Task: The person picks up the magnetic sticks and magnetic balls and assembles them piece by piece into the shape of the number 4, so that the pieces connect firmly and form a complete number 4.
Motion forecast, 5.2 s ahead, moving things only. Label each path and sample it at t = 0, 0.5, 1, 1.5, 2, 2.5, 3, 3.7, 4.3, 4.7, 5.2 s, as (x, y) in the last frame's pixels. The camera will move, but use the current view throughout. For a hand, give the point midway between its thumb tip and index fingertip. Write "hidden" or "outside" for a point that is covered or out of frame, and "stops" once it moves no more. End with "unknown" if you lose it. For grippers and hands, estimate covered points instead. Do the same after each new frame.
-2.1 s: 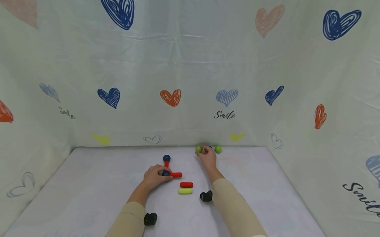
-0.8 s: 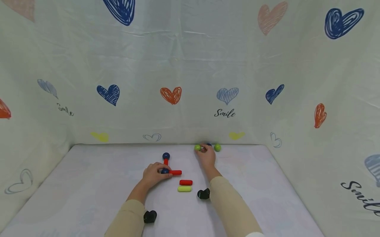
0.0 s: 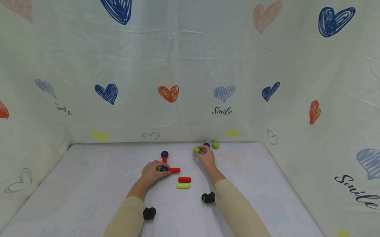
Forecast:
green magnetic ball: (196, 150) (194, 154) (192, 158) (189, 161) (187, 164) (188, 164) (186, 167) (185, 170) stops
right hand: (195, 152) (192, 155) (190, 159) (186, 161) (182, 166) (183, 165) (181, 169) (180, 171) (179, 172) (179, 171) (184, 171)

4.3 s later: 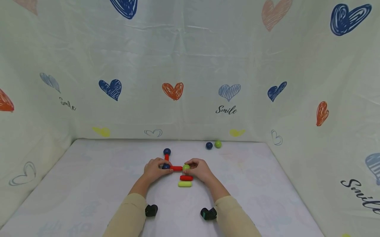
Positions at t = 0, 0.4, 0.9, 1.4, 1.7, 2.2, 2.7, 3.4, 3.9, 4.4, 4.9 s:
red magnetic stick: (186, 178) (186, 178) (186, 178) (186, 178) (186, 177) (186, 177) (185, 181) (185, 183) (185, 183) (187, 173) (188, 165)
right hand: (182, 170) (181, 169) (186, 169) (187, 176) (185, 178) (182, 180) (181, 185) (179, 188) (180, 187) (183, 176) (183, 168)

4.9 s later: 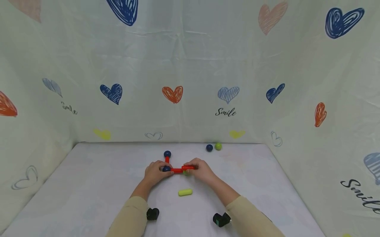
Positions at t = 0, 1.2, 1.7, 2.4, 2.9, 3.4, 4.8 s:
red magnetic stick: (188, 167) (188, 157) (188, 156) (188, 158) (187, 160) stops
left hand: (170, 172) (170, 172) (170, 173) (170, 172) (170, 172) (170, 172) (173, 163)
right hand: (183, 170) (185, 156) (186, 154) (187, 155) (185, 158) stops

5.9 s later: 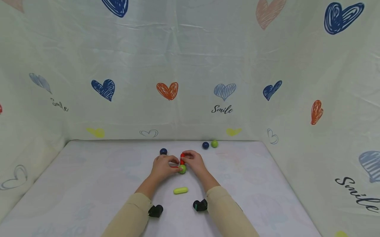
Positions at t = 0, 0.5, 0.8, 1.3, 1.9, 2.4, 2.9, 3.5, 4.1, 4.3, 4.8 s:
right hand: (180, 157) (180, 157) (181, 156) (191, 151) (204, 147) (205, 146) (204, 146) (205, 146) (202, 145) (199, 145) (198, 145)

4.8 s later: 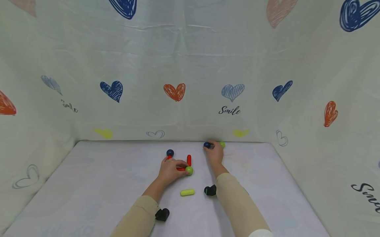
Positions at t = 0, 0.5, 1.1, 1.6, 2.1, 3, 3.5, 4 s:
dark blue magnetic ball: (207, 145) (206, 144) (202, 145) (198, 147) (195, 147) (190, 148) (190, 149) (189, 151)
right hand: (204, 146) (204, 145) (199, 145) (196, 147) (192, 147) (188, 147) stops

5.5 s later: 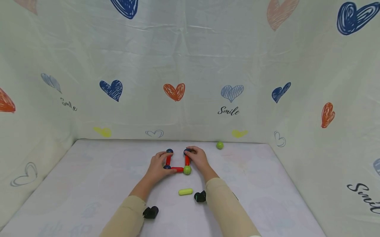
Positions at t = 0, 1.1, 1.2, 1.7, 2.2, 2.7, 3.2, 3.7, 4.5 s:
left hand: (172, 163) (167, 169) stops
right hand: (183, 151) (184, 151) (184, 151) (190, 151) (192, 156) (191, 164) (188, 174) (182, 185) (181, 193)

